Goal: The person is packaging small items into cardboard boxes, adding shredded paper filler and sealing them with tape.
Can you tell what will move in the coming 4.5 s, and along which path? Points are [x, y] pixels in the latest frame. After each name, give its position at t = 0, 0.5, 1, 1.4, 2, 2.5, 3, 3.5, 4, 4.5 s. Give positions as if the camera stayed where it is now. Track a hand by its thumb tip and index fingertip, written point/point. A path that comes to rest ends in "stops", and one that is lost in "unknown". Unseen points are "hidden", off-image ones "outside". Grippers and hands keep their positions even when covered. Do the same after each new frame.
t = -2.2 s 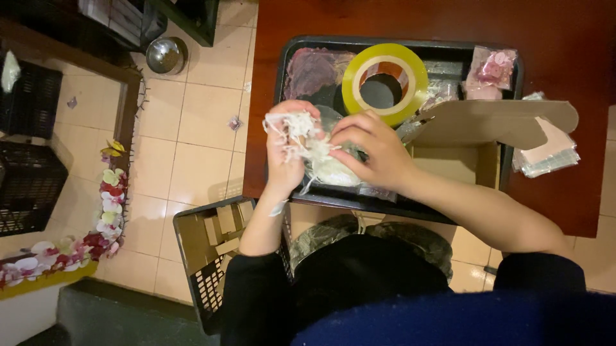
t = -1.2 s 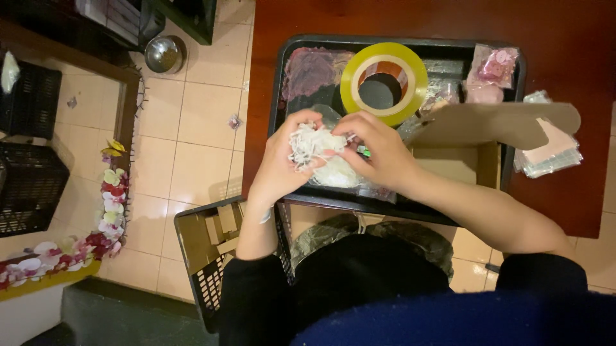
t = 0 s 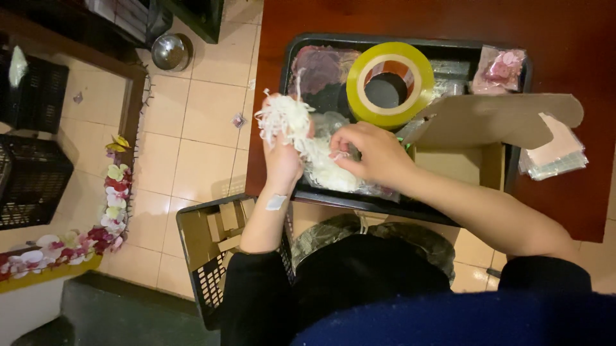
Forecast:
handful of white shredded paper: [287, 121] [213, 114] [200, 87] [253, 85] [281, 52] [279, 61] [269, 64] [282, 68] [402, 94] [410, 112]
clear bag of shredded paper: [332, 163] [328, 154] [311, 155] [307, 147] [318, 136] [305, 137] stops
yellow tape roll: [390, 84] [390, 84] [390, 84] [390, 84] [390, 84] [383, 73] [345, 77] stops
brown cardboard box: [462, 161] [462, 161] [462, 161] [462, 161] [462, 161] [462, 161] [462, 161] [462, 161] [462, 161] [436, 172]
left hand: [293, 118]/[290, 102] [208, 105]/[221, 86] [192, 89]/[203, 76] [252, 88]/[263, 83] [275, 54]/[283, 42] [275, 62]/[279, 47] [265, 59]/[268, 45] [279, 73]/[279, 54] [379, 129]/[375, 85] [402, 196]/[398, 179]
right hand: [336, 161]/[337, 150] [347, 156]/[343, 140] [335, 166]/[330, 139] [333, 179]/[319, 152] [357, 145]/[342, 135] [369, 98]/[363, 64] [330, 118]/[327, 94] [342, 107]/[335, 65] [413, 97]/[401, 75] [426, 122]/[410, 101]

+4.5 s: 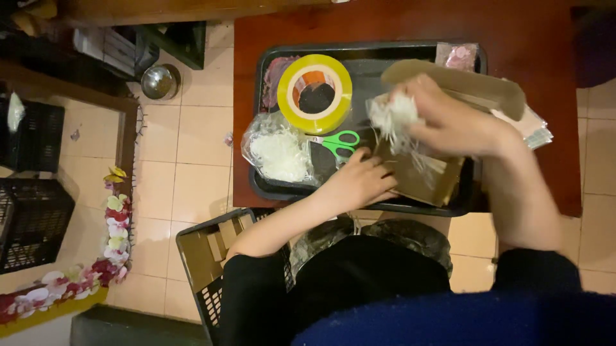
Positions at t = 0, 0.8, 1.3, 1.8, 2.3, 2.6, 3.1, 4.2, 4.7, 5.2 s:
handful of white shredded paper: [395, 115] [393, 142] [394, 150] [402, 154] [401, 150] [396, 144] [409, 150] [400, 143] [391, 137] [395, 145]
brown cardboard box: [420, 173] [407, 162] [405, 160] [410, 161] [409, 162] [410, 161] [413, 159] [401, 154] [403, 152] [399, 157]
left hand: [395, 199]/[390, 182] [391, 193]/[380, 157] [391, 193]/[388, 154] [394, 197]/[385, 162] [395, 192]/[393, 160] [397, 187]/[387, 164] [398, 187]/[398, 144] [387, 176]/[377, 156] [383, 190]/[382, 156] [378, 192]/[377, 165]
right hand: [412, 124]/[394, 104] [422, 152]/[403, 133] [397, 148]/[411, 146] [425, 173]/[393, 152] [402, 160]/[413, 154] [413, 182]/[395, 174] [404, 141]/[413, 140] [409, 159]/[402, 149] [395, 164]/[395, 141] [400, 165]/[402, 157]

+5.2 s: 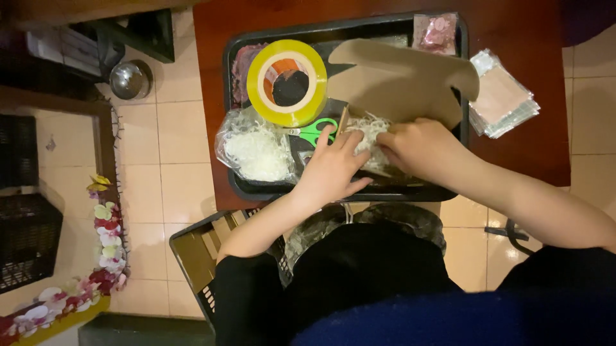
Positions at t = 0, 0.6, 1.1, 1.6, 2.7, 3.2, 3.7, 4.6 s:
handful of white shredded paper: [370, 136] [377, 144] [384, 143] [364, 135] stops
brown cardboard box: [382, 146] [383, 148] [382, 142] [374, 136] [370, 137] [373, 144] stops
packet of bright pink trinkets: [435, 33] [435, 33] [435, 33] [435, 33] [489, 77] [366, 132] [366, 144] [351, 149]
left hand: [366, 182]/[363, 155] [368, 181]/[361, 153] [365, 170]/[359, 147] [371, 170]/[359, 143] [369, 167]/[364, 131] [364, 188]/[350, 145] [348, 189]/[342, 163] [329, 168]/[326, 158]
right hand: [386, 153]/[387, 145] [400, 156]/[384, 141] [414, 141]/[387, 125] [446, 126]/[425, 109] [461, 85]/[493, 61] [362, 138]/[369, 115] [370, 136]/[378, 115] [348, 144]/[352, 123]

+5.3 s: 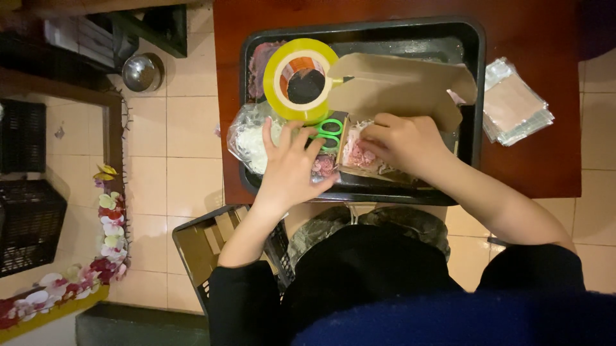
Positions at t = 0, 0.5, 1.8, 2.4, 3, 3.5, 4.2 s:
packet of dark pink trinkets: [323, 166] [320, 151] [397, 160] [389, 156] [392, 151] stops
packet of pale pink trinkets: [456, 96] [456, 96] [456, 96] [456, 96] [442, 85] [451, 85] [406, 115]
left hand: [334, 175]/[320, 141] [329, 162]/[314, 147] [370, 182]/[369, 129] [362, 185]/[356, 103] [361, 186]/[342, 100] [364, 189]/[346, 101] [366, 190]/[346, 102]
right hand: [362, 149]/[368, 141] [384, 148]/[376, 138] [402, 157]/[374, 148] [385, 158]/[379, 147] [436, 108]/[432, 64] [457, 79]/[451, 57] [419, 111]/[419, 94]

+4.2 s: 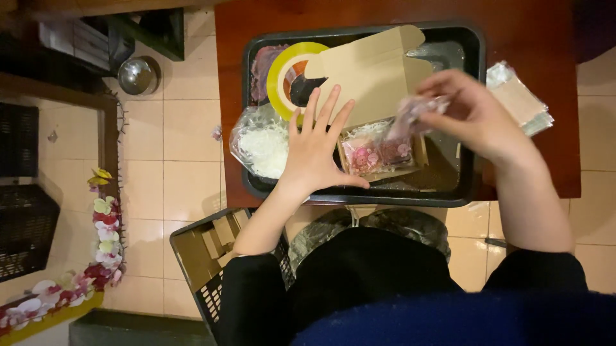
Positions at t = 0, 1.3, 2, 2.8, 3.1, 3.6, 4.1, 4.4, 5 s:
packet of pale pink trinkets: [414, 115] [370, 151] [370, 156] [370, 156] [370, 156] [370, 156] [370, 156] [370, 156] [376, 152]
packet of mixed-color trinkets: hidden hidden [457, 76] [423, 131] [398, 149] [395, 151] [408, 159] [408, 159] [413, 153]
left hand: [368, 190]/[350, 100] [367, 190]/[352, 101] [366, 191]/[352, 102] [365, 192]/[353, 103] [363, 191]/[352, 101] [362, 187]/[354, 112] [368, 180]/[346, 128] [365, 182]/[340, 144] [339, 179]/[316, 170]
right hand: [424, 112]/[425, 94] [379, 175]/[373, 149] [451, 95]/[461, 64] [422, 143]/[413, 111] [396, 165]/[371, 141] [395, 167]/[393, 150] [442, 138]/[462, 127] [428, 166]/[442, 132] [411, 189]/[422, 155]

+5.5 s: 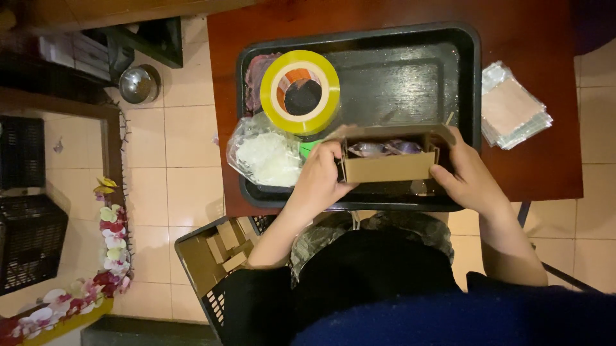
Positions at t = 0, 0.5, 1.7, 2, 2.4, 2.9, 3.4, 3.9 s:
brown cardboard box: [389, 159] [385, 140] [394, 110] [400, 124] [404, 126] [403, 130] [391, 118] [380, 129]
left hand: [356, 178]/[337, 151] [357, 171]/[318, 115] [352, 151]/[331, 106] [346, 160]/[337, 127] [357, 161]/[351, 107] [353, 161]/[349, 107] [354, 156]/[335, 99] [353, 157]/[335, 92]
right hand: [429, 167]/[432, 128] [405, 169]/[414, 107] [409, 133]/[419, 89] [415, 132]/[430, 95] [423, 129]/[446, 101] [410, 142]/[421, 100] [401, 142]/[449, 63] [405, 145]/[419, 92]

